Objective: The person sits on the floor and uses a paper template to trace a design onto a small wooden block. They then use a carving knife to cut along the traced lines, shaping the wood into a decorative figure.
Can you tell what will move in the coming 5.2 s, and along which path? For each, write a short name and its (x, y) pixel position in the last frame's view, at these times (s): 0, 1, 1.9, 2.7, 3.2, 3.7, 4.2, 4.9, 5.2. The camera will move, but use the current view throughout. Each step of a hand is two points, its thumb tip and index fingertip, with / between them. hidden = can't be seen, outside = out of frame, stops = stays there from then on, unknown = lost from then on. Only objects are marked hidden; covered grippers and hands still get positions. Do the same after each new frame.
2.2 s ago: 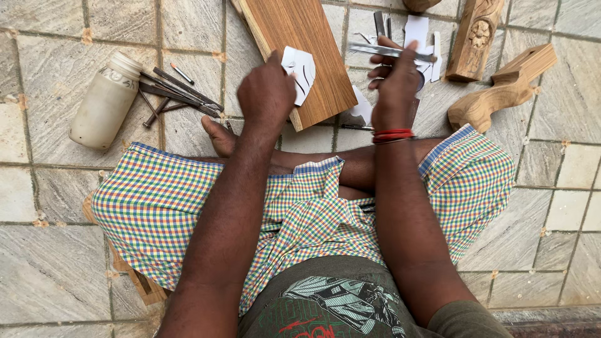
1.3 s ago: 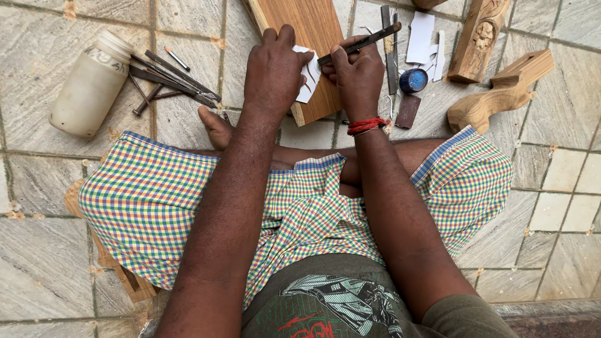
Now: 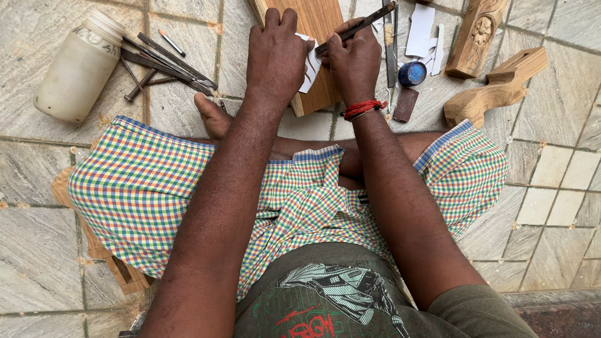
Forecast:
dark flat metal carving knife: (356, 28) (348, 31) (341, 34) (362, 33) (359, 32) (354, 32) (348, 33) (339, 37) (340, 39)
left hand: (305, 49)/(295, 49) (308, 49)/(295, 48) (304, 61)/(304, 44) (309, 48)/(296, 45) (310, 50)/(298, 49) (304, 55)/(302, 46) (302, 54)/(303, 45) (302, 52)/(307, 45) (306, 51)/(301, 49)
right hand: (334, 35)/(338, 30) (329, 41)/(335, 35) (329, 50)/(335, 42) (338, 34)/(344, 32) (338, 34)/(343, 32) (336, 36)/(338, 34) (332, 36)/(335, 36) (329, 40)/(333, 45) (328, 44)/(333, 45)

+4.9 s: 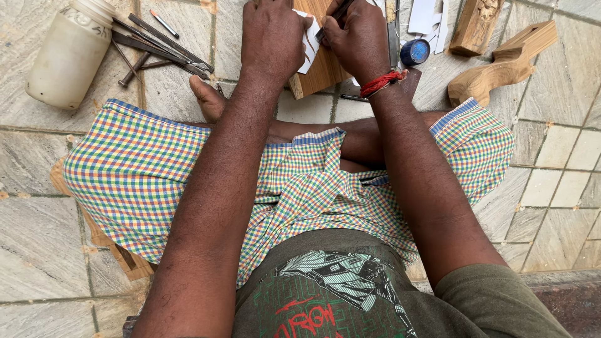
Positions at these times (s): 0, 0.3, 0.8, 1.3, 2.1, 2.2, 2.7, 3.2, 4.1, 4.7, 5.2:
white paper template with curved slits: (309, 42) (310, 43) (310, 43) (313, 43) (309, 34) (304, 32) (296, 41) (307, 34) stops
dark flat metal carving knife: (338, 12) (339, 14) (337, 15) (341, 17) (376, 22) (380, 22) (353, 46) (367, 43) (353, 47) (354, 48) (338, 52)
left hand: (298, 31)/(303, 22) (303, 29)/(297, 27) (295, 37)/(303, 25) (301, 30)/(299, 25) (305, 37)/outside (302, 36)/outside (278, 33)/(261, 27) (303, 34)/(295, 7) stops
right hand: (327, 17)/(332, 21) (326, 21)/(332, 21) (325, 25)/(334, 19) (332, 22)/(336, 22) (354, 20)/(354, 19) (358, 19)/(355, 15) (335, 39)/(336, 37) (342, 34)/(347, 34) (330, 38)/(336, 42) (331, 38)/(338, 41) (322, 39)/(329, 42)

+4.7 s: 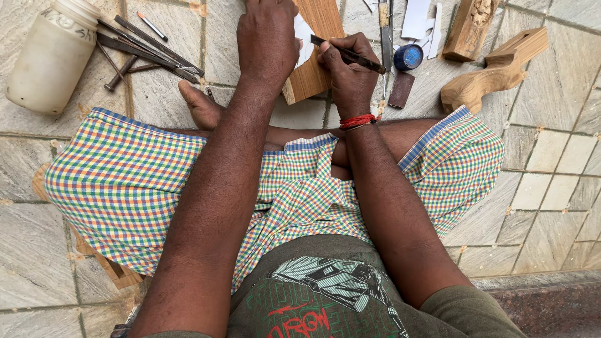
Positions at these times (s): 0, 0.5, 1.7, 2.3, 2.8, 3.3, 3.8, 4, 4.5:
white paper template with curved slits: (303, 39) (304, 35) (296, 55) (295, 51) (296, 48) (296, 32) (301, 35) (302, 35) (298, 51)
dark flat metal carving knife: (348, 54) (333, 59) hidden (345, 21) (350, 26) (341, 24) (339, 29) (340, 30) (333, 36)
left hand: (299, 39)/(289, 11) (298, 38)/(291, 10) (296, 46)/(287, 28) (296, 22)/outside (304, 44)/(299, 30) (308, 38)/(300, 14) (317, 48)/(312, 11) (317, 50)/(310, 8) (314, 38)/outside

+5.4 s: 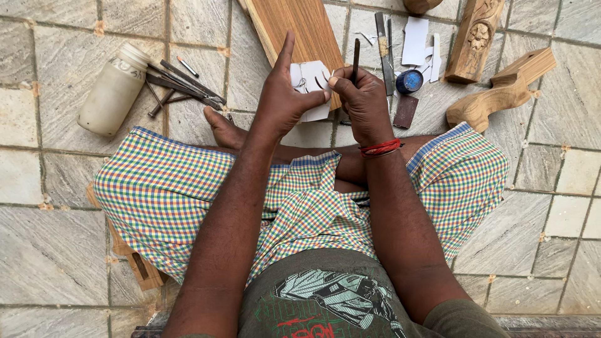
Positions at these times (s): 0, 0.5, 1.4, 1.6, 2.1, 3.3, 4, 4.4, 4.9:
white paper template with curved slits: (311, 87) (318, 89) (310, 61) (318, 60) (328, 69) (324, 64) stops
dark flat metal carving knife: (355, 68) (407, 76) (505, 91) (409, 69) (386, 59) (357, 49) (351, 52) stops
left hand: (327, 98)/(285, 33) (332, 108)/(295, 45) (287, 53)/(297, 48) (307, 65)/(304, 50) (306, 86)/(308, 71) (309, 80)/(312, 68) (312, 79)/(312, 70) (315, 83)/(313, 72) (317, 78)/(311, 76)
right hand: (334, 81)/(335, 80) (334, 83)/(337, 85) (542, 68)/(519, 68) (407, 65)/(397, 60) (363, 63)/(362, 59) (334, 59)/(340, 53) (330, 63)/(336, 56) stops

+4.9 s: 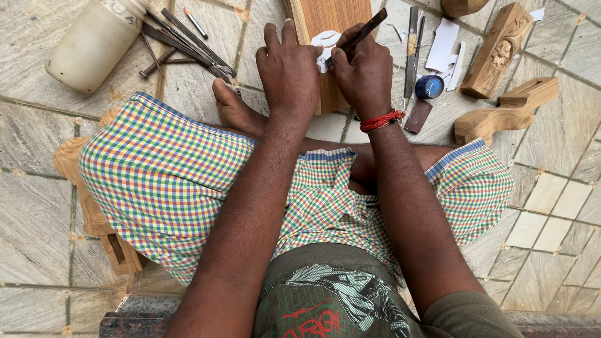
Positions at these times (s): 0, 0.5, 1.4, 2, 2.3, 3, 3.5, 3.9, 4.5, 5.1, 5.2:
dark flat metal carving knife: (357, 38) (368, 39) (357, 33) (359, 36) (359, 37) (376, 40) (391, 47) (388, 54) (366, 62) stops
left hand: (316, 59)/(309, 56) (312, 64)/(313, 50) (315, 61)/(311, 51) (315, 64)/(312, 49) (315, 65)/(312, 49) (316, 66)/(313, 48) (311, 61)/(299, 47) (318, 45)/(311, 43) stops
right hand: (335, 49)/(342, 43) (341, 46)/(347, 42) (335, 44)/(342, 40) (338, 46)/(344, 41) (337, 49)/(344, 44) (352, 44)/(356, 42) (367, 43)/(364, 42) (365, 51)/(363, 46) (346, 51)/(354, 56) stops

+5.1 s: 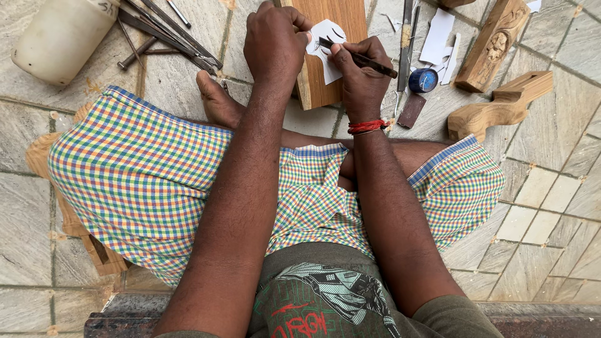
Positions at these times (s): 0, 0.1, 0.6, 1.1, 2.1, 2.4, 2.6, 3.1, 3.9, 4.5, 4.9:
white paper template with curved slits: (326, 48) (325, 49) (324, 46) (326, 48) (326, 50) (326, 51) (326, 50) (329, 58) (332, 61) (341, 63) (329, 25)
dark flat metal carving knife: (358, 57) (358, 58) (350, 60) (363, 50) (360, 52) (359, 52) (362, 51) (385, 53) (380, 57) (414, 51) (371, 36)
left hand: (308, 34)/(303, 32) (308, 35)/(302, 32) (307, 36)/(301, 33) (307, 34)/(303, 30) (309, 37)/(302, 31) (309, 37)/(302, 32) (310, 38)/(302, 32) (323, 44)/(308, 32) (323, 44)/(311, 40) (335, 48)/(321, 36) (315, 31)/(307, 19)
right hand: (337, 46)/(346, 52) (338, 46)/(347, 52) (329, 48)/(339, 54) (340, 40)/(350, 44) (337, 43)/(346, 46) (337, 44)/(347, 48) (340, 41)/(348, 45) (369, 41)/(370, 43) (369, 43)/(360, 51) (411, 36)/(400, 38) (358, 29)/(355, 32)

